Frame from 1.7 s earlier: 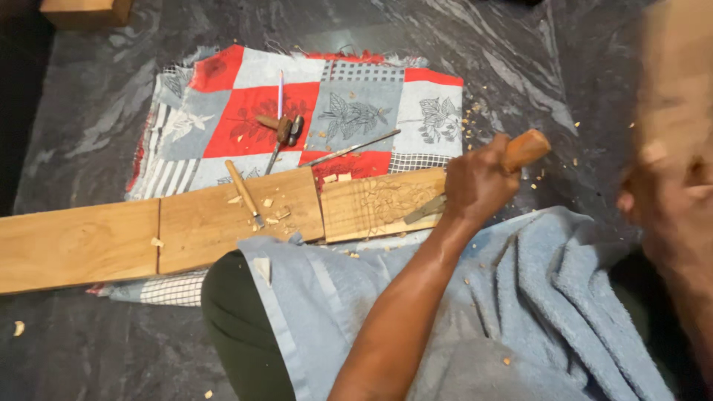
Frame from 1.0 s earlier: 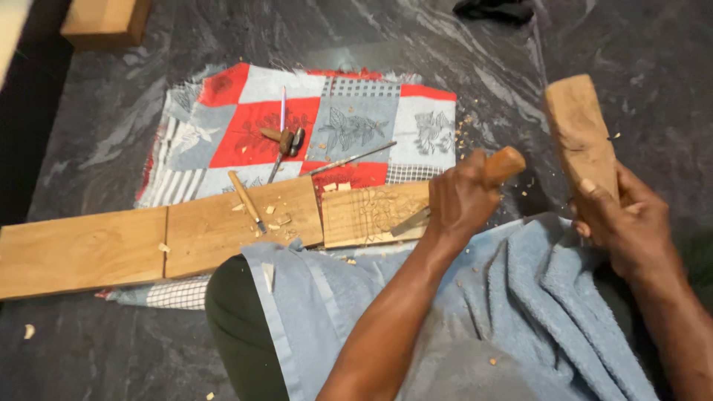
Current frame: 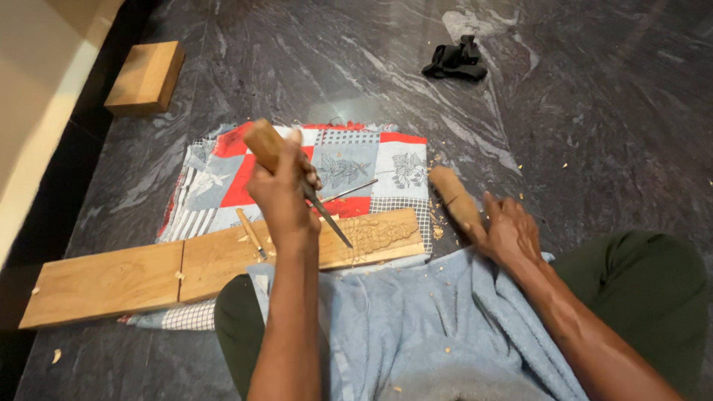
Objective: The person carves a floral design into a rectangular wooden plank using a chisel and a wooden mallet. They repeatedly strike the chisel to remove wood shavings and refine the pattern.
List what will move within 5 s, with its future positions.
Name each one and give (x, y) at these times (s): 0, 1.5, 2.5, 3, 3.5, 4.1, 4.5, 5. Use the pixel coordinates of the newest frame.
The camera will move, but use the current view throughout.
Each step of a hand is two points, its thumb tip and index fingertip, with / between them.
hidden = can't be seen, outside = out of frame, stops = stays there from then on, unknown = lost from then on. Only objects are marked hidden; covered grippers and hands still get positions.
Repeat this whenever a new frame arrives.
large chisel with thick wooden handle: (292, 176) (476, 191) stops
small carved wooden plank: (370, 238) (371, 243) (360, 198) (364, 201) (362, 199) (365, 202) (369, 211) (388, 231)
left hand: (293, 137)/(293, 152) (366, 262)/(358, 231) (349, 207)/(347, 201) (346, 207)/(347, 199) (343, 210)/(346, 199) (347, 212)/(349, 199) (349, 215)/(354, 208) (369, 229)/(377, 225)
right hand: (466, 224)/(481, 190) (488, 203)/(494, 197) (477, 202)/(485, 201) (475, 202)/(484, 202) (475, 203)/(484, 201) (476, 203)/(484, 202) (463, 191)/(473, 182) (424, 189)/(424, 184)

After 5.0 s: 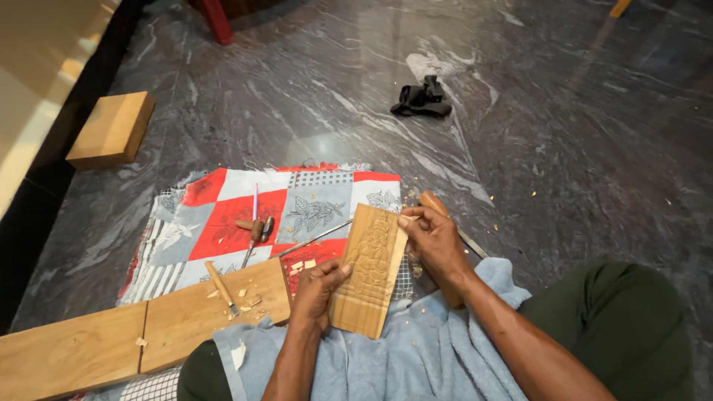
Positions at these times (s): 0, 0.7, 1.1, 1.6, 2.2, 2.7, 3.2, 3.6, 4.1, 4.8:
large chisel with thick wooden handle: (455, 227) (455, 227) (455, 227) (455, 227) (455, 227) (452, 220) (462, 217) (468, 212) (352, 253) (307, 263)
small carved wooden plank: (369, 270) (362, 262) (353, 282) (350, 282) stops
left hand: (349, 269)/(357, 264) (348, 249)/(352, 247) (343, 274)/(338, 268) (345, 309)/(334, 273) (347, 314)/(330, 253) (331, 312)/(314, 268) (323, 306)/(315, 273) (341, 297)/(308, 251) (334, 239)/(344, 233) (274, 253)/(286, 251)
right hand: (402, 224)/(401, 218) (397, 270)/(399, 234) (404, 292)/(411, 278) (404, 299)/(394, 272) (468, 258)/(471, 238) (477, 240)/(482, 232) (473, 240)/(476, 227) (464, 218)/(463, 229) (385, 272)/(387, 264) (382, 271)/(379, 264)

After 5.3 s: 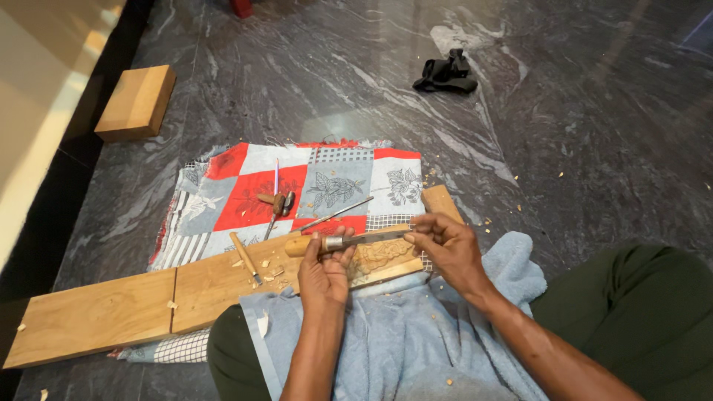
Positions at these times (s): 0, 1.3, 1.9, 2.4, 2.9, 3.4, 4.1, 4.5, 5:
large chisel with thick wooden handle: (340, 242) (450, 210) (436, 206) (432, 205) (426, 197) stops
wooden club mallet: (444, 212) (473, 255) (466, 238) (464, 236) (470, 219) (497, 191) (546, 140) (508, 136) (511, 140)
left hand: (313, 235)/(322, 234) (495, 209)/(480, 182) (476, 195)/(458, 185) (472, 193)/(453, 183) (458, 186)/(446, 172) (454, 184)/(441, 167) (453, 184)/(443, 171) stops
right hand: (412, 238)/(412, 234) (474, 261)/(475, 257) (476, 263)/(477, 255) (477, 262)/(477, 254) (491, 252)/(492, 244) (565, 200)/(573, 203) (533, 182)/(547, 172) (526, 187)/(535, 187) (517, 193)/(532, 180)

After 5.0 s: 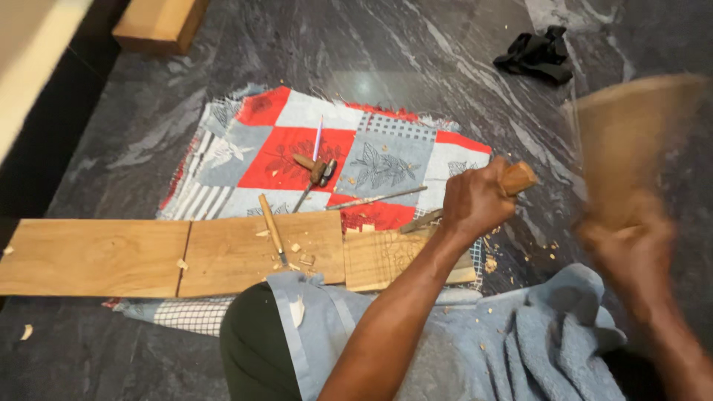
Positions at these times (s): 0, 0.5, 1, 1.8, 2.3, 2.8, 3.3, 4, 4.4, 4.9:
large chisel with thick wooden handle: (477, 196) (455, 199) (391, 174) (371, 172) (392, 176) (392, 176) (362, 174) (370, 177) (389, 181) (390, 188)
wooden club mallet: (626, 162) (547, 187) (574, 208) (561, 212) (562, 205) (467, 45) (642, 164) (658, 164) (704, 150) (538, 110)
left hand: (505, 189)/(503, 174) (492, 189)/(486, 171) (426, 147)/(416, 159) (391, 136)/(388, 144) (418, 151)/(416, 155) (417, 159)/(413, 162) (382, 140)/(377, 148) (391, 146)/(385, 152) (412, 159)/(410, 162) (416, 172)/(412, 172)
right hand: (585, 215)/(607, 205) (553, 234)/(582, 200) (539, 256)/(560, 240) (529, 260)/(551, 237) (536, 256)/(568, 224) (512, 105)/(518, 93) (558, 224)/(602, 201) (563, 230)/(603, 212) (600, 207)/(651, 188) (527, 192)/(565, 152)

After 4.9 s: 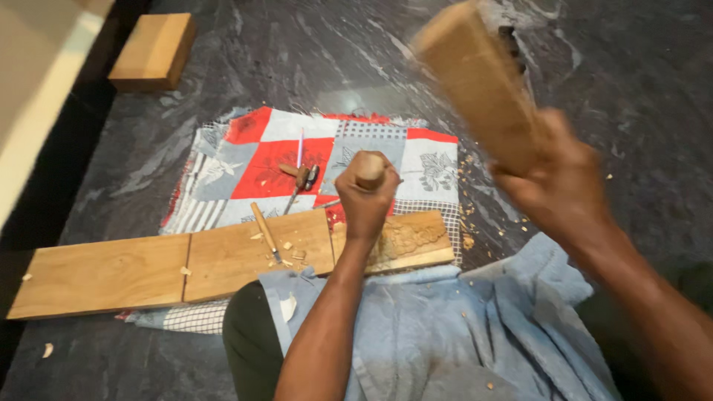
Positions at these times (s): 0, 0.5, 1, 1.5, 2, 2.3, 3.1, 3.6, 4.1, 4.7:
large chisel with thick wooden handle: (371, 185) (418, 190) (375, 222) (376, 240) (477, 191) (475, 201) (465, 198) (457, 192) (455, 189) (427, 145)
wooden club mallet: (488, 98) (551, 223) (535, 219) (537, 221) (550, 220) (549, 227) (551, 233) (623, 180) (604, 137) (581, 184)
small carved wooden plank: (396, 242) (376, 233) (383, 231) (383, 242) (389, 244) stops
left hand: (392, 168)/(389, 168) (467, 164)/(440, 151) (420, 248)/(408, 206) (409, 253)/(406, 211) (529, 198)/(533, 146) (524, 208)/(516, 171) (520, 193)/(494, 178) (495, 178)/(481, 164) (489, 177)/(477, 163) (468, 136)/(452, 108)
right hand: (491, 172)/(517, 132) (524, 245)/(531, 247) (511, 240)/(517, 242) (510, 240)/(518, 241) (525, 238)/(530, 240) (526, 248)/(533, 250) (532, 256)/(536, 255) (577, 229)/(590, 247) (551, 193)/(578, 189) (544, 228)/(562, 220)

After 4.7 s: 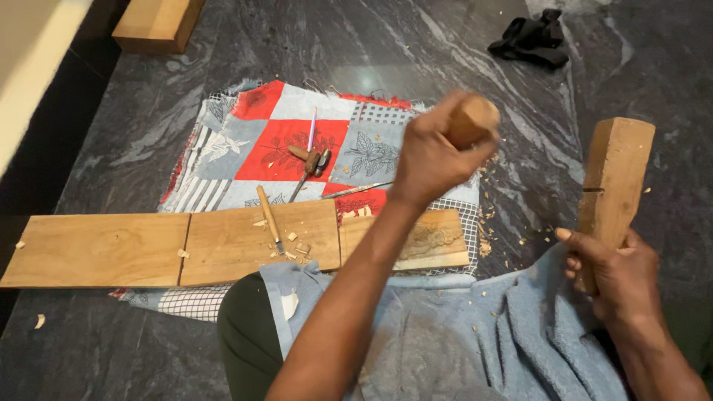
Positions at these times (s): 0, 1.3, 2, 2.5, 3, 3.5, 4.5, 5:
large chisel with thick wooden handle: (451, 139) (488, 192) (486, 185) (487, 184) (486, 187) (484, 189) stops
wooden club mallet: (613, 195) (608, 208) (674, 192) (673, 178) (650, 157) (596, 169) (605, 170) (632, 167)
left hand: (499, 134)/(484, 101) (539, 188)/(523, 172) (522, 178)/(513, 162) (520, 180)/(514, 163) (519, 180)/(518, 161) (517, 181)/(519, 163) (513, 185)/(516, 166) (513, 182)/(512, 167)
right hand: (565, 238)/(585, 231) (567, 241)/(584, 238) (602, 199)/(613, 215) (605, 210)/(621, 213) (579, 222)/(598, 208) (574, 225)/(595, 210) (569, 222)/(594, 206) (570, 224)/(590, 214)

